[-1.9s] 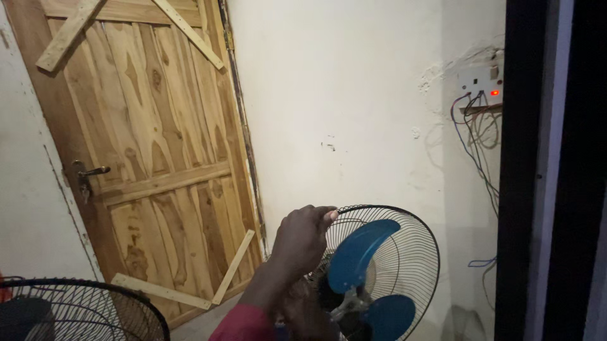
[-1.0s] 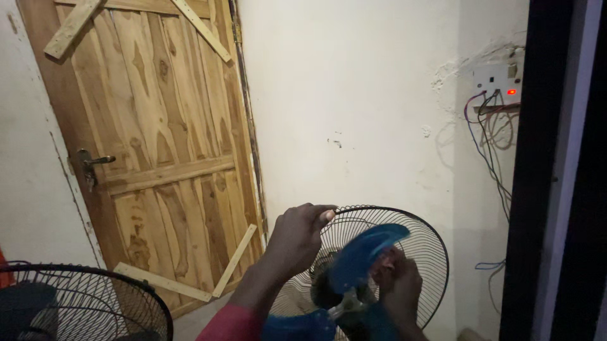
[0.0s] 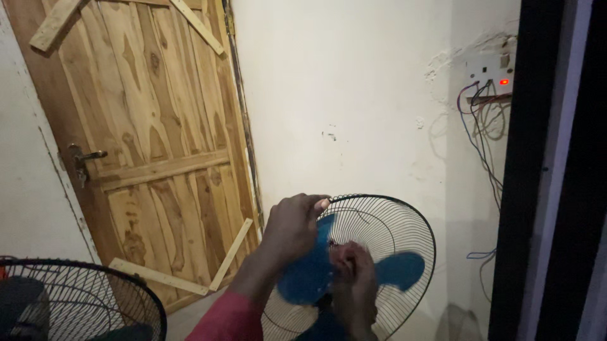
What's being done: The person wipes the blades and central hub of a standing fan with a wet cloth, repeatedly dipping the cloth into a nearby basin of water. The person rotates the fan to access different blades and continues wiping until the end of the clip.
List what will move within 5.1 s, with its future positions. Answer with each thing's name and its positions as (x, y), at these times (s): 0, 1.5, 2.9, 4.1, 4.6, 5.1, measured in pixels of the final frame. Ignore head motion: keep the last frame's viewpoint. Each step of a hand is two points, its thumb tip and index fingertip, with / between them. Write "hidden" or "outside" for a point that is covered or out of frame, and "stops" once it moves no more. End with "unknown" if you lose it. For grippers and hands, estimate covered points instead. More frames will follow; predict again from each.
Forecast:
wet reddish cloth: (341, 256) (373, 299) (363, 254) (423, 257) (418, 290) (414, 246)
left hand: (325, 198)/(324, 201) (319, 204)/(323, 205) (333, 200)/(322, 203) (342, 203)/(348, 201) (342, 202)/(346, 202) (337, 204)/(342, 204)
right hand: (338, 256)/(338, 259) (364, 295)/(373, 290) (370, 247)/(371, 237) (443, 259)/(433, 252) (432, 287)/(420, 284) (422, 251)/(425, 243)

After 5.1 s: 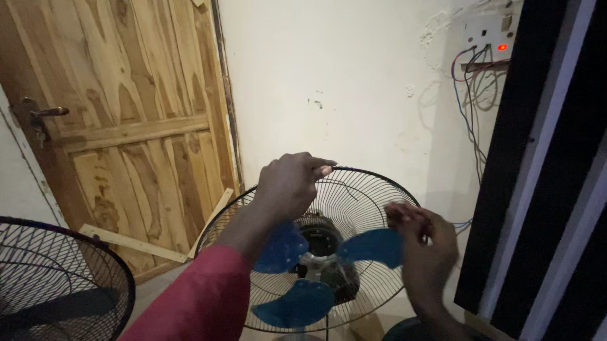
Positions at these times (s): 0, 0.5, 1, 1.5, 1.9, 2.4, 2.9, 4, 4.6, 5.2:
wet reddish cloth: (403, 218) (393, 234) (375, 220) (354, 251) (337, 279) (366, 242) (337, 270) (363, 247) (376, 246) (332, 296)
right hand: (410, 223)/(415, 215) (396, 230)/(395, 224) (369, 225)/(382, 211) (352, 246)/(352, 256) (344, 272)/(341, 277) (357, 240)/(366, 231) (332, 266)/(333, 265) (365, 237)/(367, 235) (380, 255)/(369, 244) (330, 305)/(328, 301)

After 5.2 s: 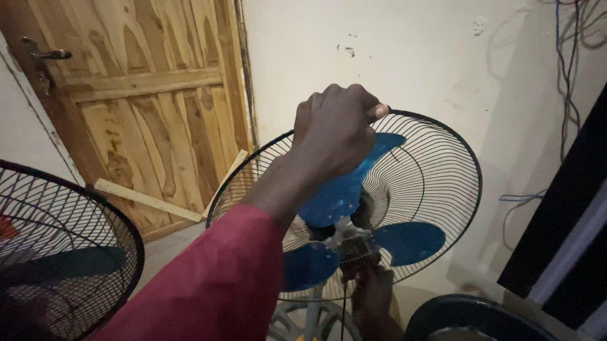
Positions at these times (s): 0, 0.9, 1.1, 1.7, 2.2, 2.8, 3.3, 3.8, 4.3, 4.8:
standing fan with blue blades: (343, 223) (346, 216) (338, 212) stops
wet reddish cloth: (358, 265) (376, 297) (432, 308) outside outside outside outside outside outside outside
left hand: (376, 115)/(374, 117) (395, 114)/(392, 101) (447, 162)/(449, 125) outside outside outside (471, 330)/(473, 340) (487, 340)/outside outside outside
right hand: (357, 274)/(354, 270) (392, 293)/(377, 280) (447, 295)/(429, 282) outside outside (517, 340)/outside outside (493, 339)/(485, 332) outside (487, 337)/(486, 333)

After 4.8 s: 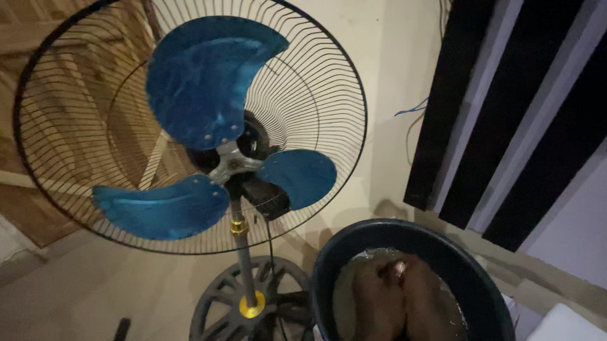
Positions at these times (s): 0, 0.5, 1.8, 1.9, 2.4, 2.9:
standing fan with blue blades: (232, 158) (232, 158) (262, 149) (259, 150) (263, 152) (272, 149)
wet reddish cloth: (393, 272) (375, 236) (258, 204) (259, 211) (235, 231) (256, 225)
left hand: (397, 266)/(396, 267) (353, 240)/(351, 236) (218, 242)/(228, 239) (216, 240)/(227, 237) (220, 242)/(233, 242) (227, 237)/(229, 230)
right hand: (397, 256)/(399, 253) (362, 231)/(371, 225) (265, 219)/(265, 192) (265, 218)/(266, 200) (233, 239)/(238, 228) (243, 232)/(251, 220)

